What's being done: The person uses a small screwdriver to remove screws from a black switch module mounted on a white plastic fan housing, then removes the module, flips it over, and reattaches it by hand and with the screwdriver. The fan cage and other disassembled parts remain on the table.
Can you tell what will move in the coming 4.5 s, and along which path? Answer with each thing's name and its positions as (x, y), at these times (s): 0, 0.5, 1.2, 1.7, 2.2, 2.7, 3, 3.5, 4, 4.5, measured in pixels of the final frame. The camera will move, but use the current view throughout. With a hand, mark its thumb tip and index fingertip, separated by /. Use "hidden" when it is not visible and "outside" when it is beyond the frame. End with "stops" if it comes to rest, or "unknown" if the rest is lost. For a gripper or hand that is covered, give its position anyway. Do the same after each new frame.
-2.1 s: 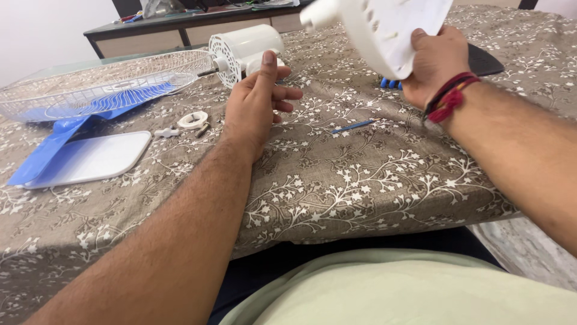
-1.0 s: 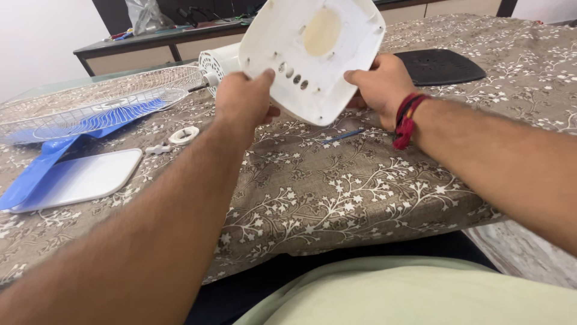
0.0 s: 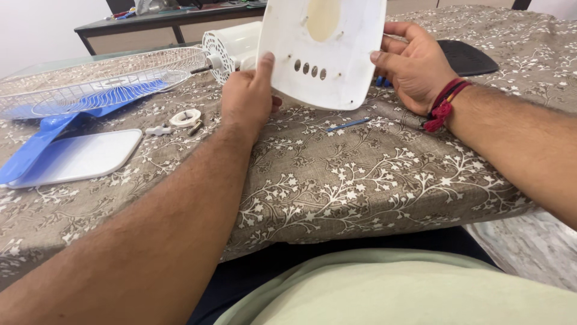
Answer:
white plastic fan base housing: (320, 47) (297, 52) (308, 55) (308, 55) (308, 55) (308, 55) (315, 62) (308, 65) stops
black switch module with blue buttons: (383, 79) (386, 72) (343, 65) (347, 71) (318, 67) (323, 78) (321, 78) (318, 81) stops
left hand: (266, 60)/(273, 75) (263, 81)/(252, 68) (270, 70)/(243, 42) (340, 100)/(322, 78) (296, 67)/(297, 62) (270, 71)/(242, 50) (283, 82)/(277, 73) (288, 78)/(280, 74) (283, 79)/(278, 69) (283, 79)/(278, 68)
right hand: (374, 53)/(378, 25) (386, 85)/(391, 66) (322, 95)/(334, 43) (334, 47)/(357, 44) (332, 81)/(339, 41) (332, 89)/(323, 67) (330, 90)/(322, 67) (327, 99)/(323, 70) (332, 90)/(327, 69) (323, 97)/(317, 71)

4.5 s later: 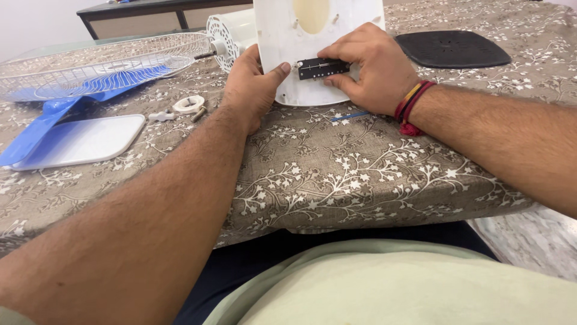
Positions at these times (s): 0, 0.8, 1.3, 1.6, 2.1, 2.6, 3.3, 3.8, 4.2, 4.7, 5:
white plastic fan base housing: (316, 45) (317, 41) (318, 40) (318, 40) (316, 42) (318, 40) (324, 34) stops
black switch module with blue buttons: (323, 68) (324, 64) (325, 64) (324, 64) (322, 65) (324, 64) (323, 59) (327, 55) (327, 57) (324, 59) (322, 62)
left hand: (288, 64)/(283, 53) (292, 65)/(284, 55) (291, 66)/(282, 56) (290, 65)/(282, 54) (291, 66)/(283, 55) (291, 66)/(282, 60) (234, 90)/(234, 85) (243, 106)/(245, 101) (241, 102)/(240, 101) (243, 102)/(249, 100) (248, 102)/(245, 93)
right hand: (329, 84)/(324, 56) (333, 89)/(334, 27) (344, 80)/(356, 53) (344, 76)/(354, 54) (343, 74)/(354, 57) (350, 63)/(352, 63) (340, 81)/(339, 79) (341, 80)/(342, 80) (340, 81)/(341, 80) (338, 83)/(339, 81) (337, 84)/(336, 82)

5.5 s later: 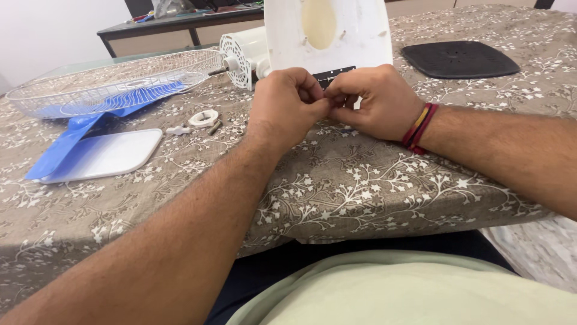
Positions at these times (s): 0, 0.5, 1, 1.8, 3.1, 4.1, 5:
white plastic fan base housing: (326, 52) (326, 52) (319, 48) (313, 51) (314, 49) (322, 55) (323, 53)
small blue screwdriver: (348, 128) (348, 128) (348, 128) (348, 128) (348, 128) (348, 128) (322, 70)
small metal screw: (325, 96) (327, 82) (315, 75) (304, 83) (304, 85) hidden hidden
left hand: (328, 103)/(317, 102) (284, 78)/(267, 72) (304, 93)/(307, 70) (302, 96)/(301, 79) (306, 91)/(303, 62) (296, 101)/(304, 81) (299, 103)/(305, 81)
right hand: (328, 112)/(329, 100) (331, 88)/(332, 80) (324, 78)/(321, 70) (309, 86)/(313, 80) (310, 85)/(313, 81) (338, 98)/(342, 92) (333, 75)/(335, 72)

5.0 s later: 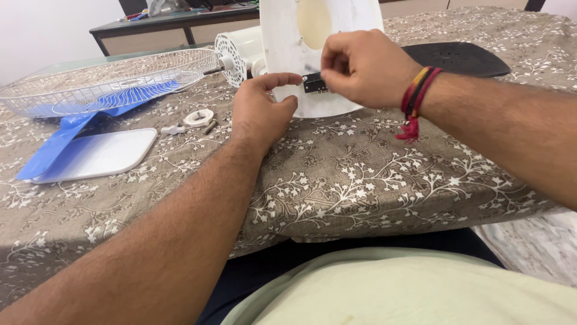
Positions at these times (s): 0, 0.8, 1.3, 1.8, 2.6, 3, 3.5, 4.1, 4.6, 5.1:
small blue screwdriver: (316, 70) (309, 79) (306, 77) (306, 77) (306, 75) (306, 79) (307, 76) (308, 79) (321, 64) (318, 76)
right hand: (326, 74)/(328, 72) (313, 85)/(318, 86) (313, 76)/(317, 80) (312, 76)/(318, 82) (311, 80)/(317, 81) (317, 82)/(319, 79) (318, 72)/(318, 70) (317, 86)/(315, 80) (335, 63)/(331, 66) (325, 79)/(327, 75)

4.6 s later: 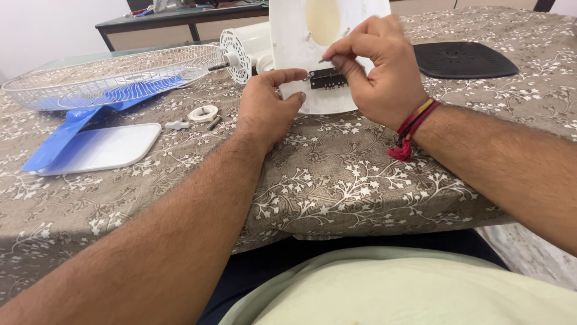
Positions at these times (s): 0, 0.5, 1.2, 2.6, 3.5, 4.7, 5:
white plastic fan base housing: (325, 49) (328, 50) (321, 47) (299, 29) (319, 37) (324, 29) (323, 32)
small blue screwdriver: (328, 60) (324, 72) (318, 72) hidden (306, 61) (304, 62) (300, 72)
left hand: (302, 100)/(304, 76) (301, 98)/(303, 75) (302, 98)/(304, 74) (306, 75)/(300, 63) (306, 74)/(298, 69) stops
right hand: (342, 59)/(337, 61) (332, 75)/(333, 71) (326, 75)/(329, 75) (296, 56)/(305, 58) (304, 67)/(313, 69) (306, 70)/(305, 62) (309, 70)/(305, 67)

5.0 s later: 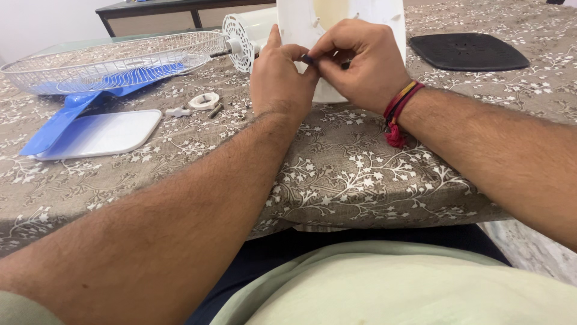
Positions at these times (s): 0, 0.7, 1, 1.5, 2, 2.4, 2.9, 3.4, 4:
white plastic fan base housing: (332, 20) (336, 19) (323, 25) (328, 35) (324, 32) (325, 31) (333, 15) (337, 7) (337, 12)
small blue screwdriver: (308, 60) (318, 48) (322, 43) (334, 54) (330, 50) (331, 48) (332, 44) (329, 43) (327, 42)
right hand: (317, 58)/(313, 55) (310, 62)/(303, 51) (319, 53)/(323, 51) (325, 59)/(335, 62) (320, 53)/(331, 57) (313, 58)/(329, 61) (323, 48)/(327, 47) (325, 55)/(322, 52) (320, 51)/(319, 47)

